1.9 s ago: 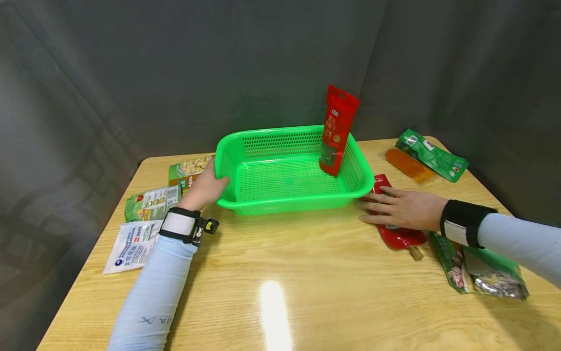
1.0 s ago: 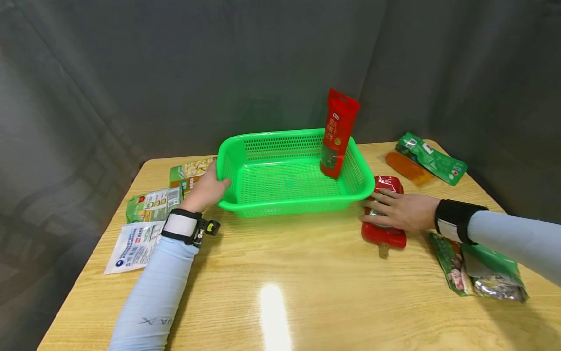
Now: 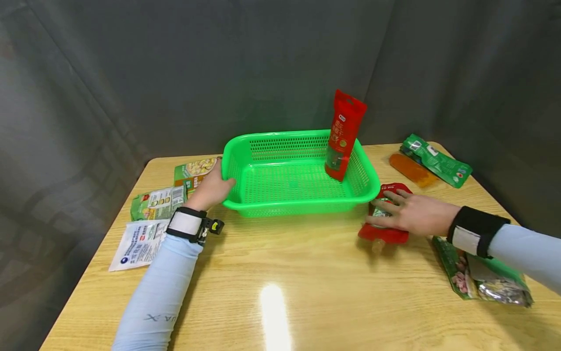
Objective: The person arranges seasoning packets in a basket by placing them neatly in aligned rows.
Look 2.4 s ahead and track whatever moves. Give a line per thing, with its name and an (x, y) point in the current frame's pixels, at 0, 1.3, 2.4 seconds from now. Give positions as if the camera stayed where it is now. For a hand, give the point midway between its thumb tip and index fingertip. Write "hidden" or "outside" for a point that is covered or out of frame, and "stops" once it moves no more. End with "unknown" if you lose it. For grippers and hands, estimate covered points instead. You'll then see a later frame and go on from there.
Heinz ketchup spout pouch: (388, 214) (421, 167) (381, 131)
right hand: (390, 222) (412, 170) (374, 127)

